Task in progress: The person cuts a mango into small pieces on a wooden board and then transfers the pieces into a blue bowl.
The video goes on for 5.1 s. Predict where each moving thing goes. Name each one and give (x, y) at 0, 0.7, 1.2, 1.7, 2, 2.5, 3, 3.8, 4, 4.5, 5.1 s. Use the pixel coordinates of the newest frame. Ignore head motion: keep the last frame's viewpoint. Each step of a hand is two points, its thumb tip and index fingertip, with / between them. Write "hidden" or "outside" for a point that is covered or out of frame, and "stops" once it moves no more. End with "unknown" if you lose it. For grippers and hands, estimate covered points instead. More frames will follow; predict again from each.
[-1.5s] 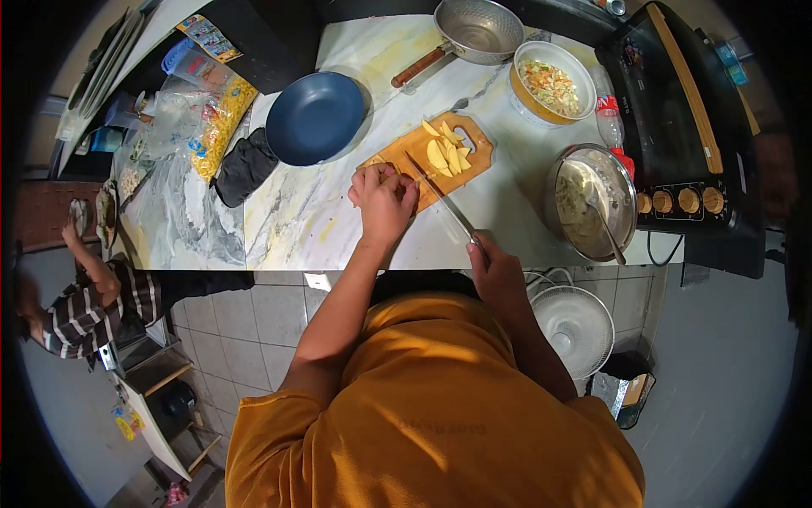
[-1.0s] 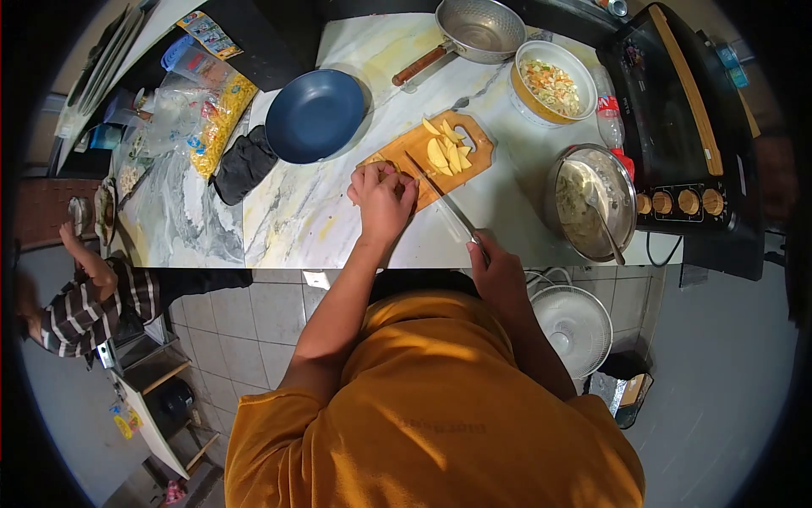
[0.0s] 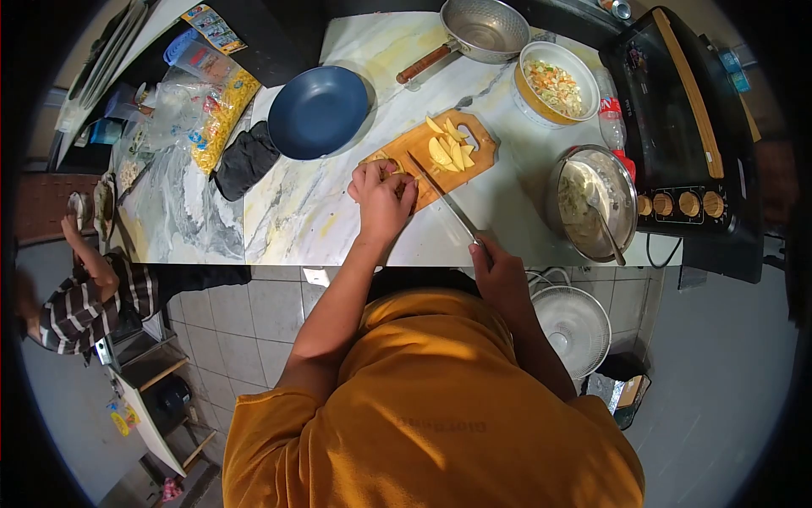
long kitchen knife: (450, 206) (460, 205) (449, 209) (449, 208) (447, 207) (470, 211) (477, 201) (451, 207) stops
bunch of thin mango strips: (405, 178) (407, 178) (406, 178) (404, 178) (405, 178) (413, 181) (430, 173) (398, 180) stops
left hand: (413, 186)/(410, 182) (414, 187)/(410, 182) (412, 187)/(409, 183) (411, 187)/(410, 182) (411, 186)/(409, 182) (423, 186)/(413, 173) (436, 180)/(430, 169) (394, 189)/(387, 169) (386, 190)/(381, 170) (398, 190)/(392, 168) (398, 185)/(392, 173)
right hand: (473, 247)/(477, 240) (482, 251)/(486, 245) (471, 252)/(476, 244) (471, 252)/(477, 245) (472, 249)/(476, 241) (491, 249)/(494, 244) (495, 242)/(497, 235) (476, 244)/(478, 243) stops

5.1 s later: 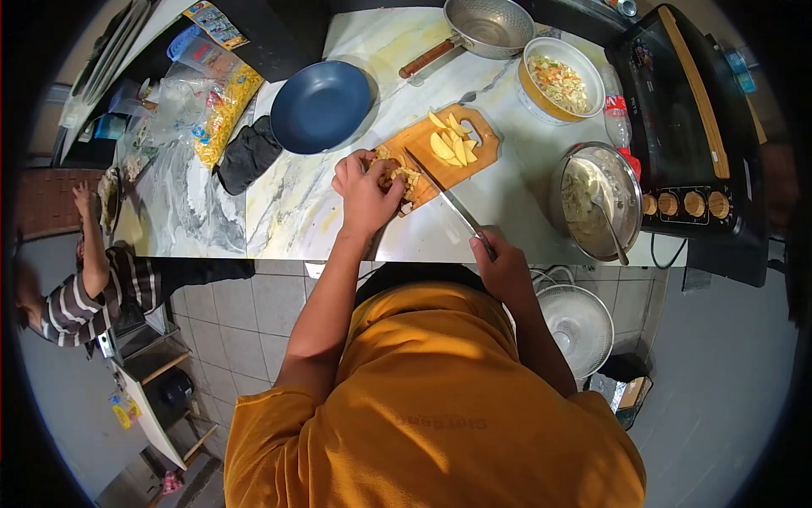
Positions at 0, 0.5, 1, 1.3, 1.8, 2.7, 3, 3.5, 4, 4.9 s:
long kitchen knife: (453, 202) (451, 202) (447, 198) (435, 198) (438, 202) (459, 192) (462, 196) (464, 200) stops
bunch of thin mango strips: (400, 174) (399, 174) (398, 172) (392, 173) (394, 172) (414, 172) (420, 182) (414, 180) stops
left hand: (400, 180)/(394, 168) (401, 183)/(396, 170) (400, 178)/(391, 174) (394, 176)/(389, 174) (392, 173)/(387, 172) (409, 169)/(403, 167) (424, 189)/(418, 180) stops

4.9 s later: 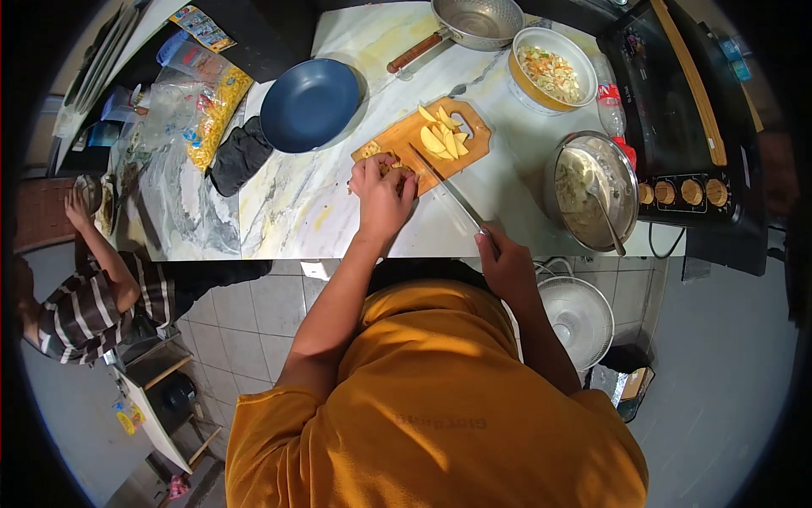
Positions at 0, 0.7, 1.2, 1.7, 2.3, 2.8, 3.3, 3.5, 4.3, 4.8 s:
right hand: (479, 237)/(482, 230) (475, 235)/(479, 226) (474, 233)/(477, 226) (478, 237)/(483, 228) (473, 238)/(476, 231) (477, 237)/(483, 229) (489, 237)/(493, 230) (488, 237)/(491, 232) (475, 235)/(477, 243) (467, 234)/(472, 251)

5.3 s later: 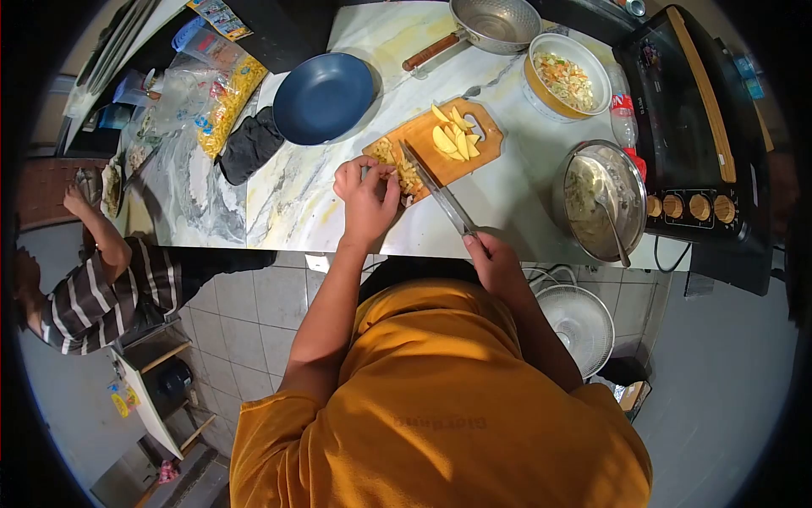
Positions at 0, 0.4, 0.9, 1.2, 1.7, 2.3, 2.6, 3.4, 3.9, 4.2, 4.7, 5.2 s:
long kitchen knife: (444, 199) (449, 193) (453, 193) (451, 189) (439, 187) (467, 184) (468, 186) (465, 190) stops
bunch of thin mango strips: (395, 174) (389, 158) (390, 156) (380, 160) (380, 164) (422, 167) (423, 170) (418, 172) hidden hidden hidden (416, 167)
left hand: (393, 180)/(391, 171) (398, 164)/(391, 157) (399, 156)/(394, 156) (394, 155)/(390, 154) (393, 162)/(386, 163) (429, 173)/(427, 166) (430, 178)/(424, 165) (418, 180)/(419, 168) (410, 173)/(406, 162) (421, 177)/(419, 169) stops
right hand: (468, 239)/(476, 257) (471, 236)/(479, 254) (477, 236)/(480, 254) (474, 231)/(479, 250) (463, 228)/(470, 247) (482, 225)/(484, 242) (485, 232)/(486, 245) (484, 235)/(487, 250) (484, 234)/(488, 250) (483, 235)/(487, 251) (484, 235)/(484, 246) (482, 235)/(485, 240)

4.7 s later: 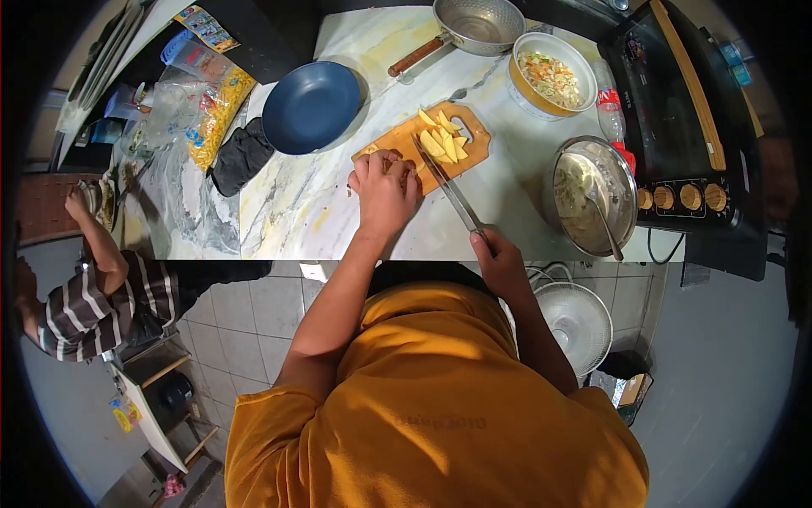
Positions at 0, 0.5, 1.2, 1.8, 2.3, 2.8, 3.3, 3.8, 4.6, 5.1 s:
long kitchen knife: (454, 194) (453, 198) (459, 204) (452, 200) (450, 197) (456, 203) (448, 202) (447, 202) (471, 206) (461, 204)
bunch of thin mango strips: hidden (405, 172) (405, 169) (403, 170) (399, 167) (406, 170) (395, 164) (395, 164) (384, 176) (386, 173)
left hand: (411, 178)/(409, 168) (410, 180)/(410, 174) (412, 178)/(410, 171) (409, 179)/(406, 174) (408, 179)/(406, 175) (410, 180)/(405, 173) (405, 177)/(405, 173) (404, 179)/(404, 172) (386, 182)/(382, 173) (386, 183)/(381, 175)
right hand: (475, 236)/(476, 247) (473, 237)/(476, 241) (481, 243)/(486, 249) (474, 238)/(477, 236) (472, 237)/(478, 233) (476, 243)/(479, 240) (471, 245)/(476, 241) (472, 241)/(477, 241) (488, 236)/(495, 241) (487, 239)/(493, 247)

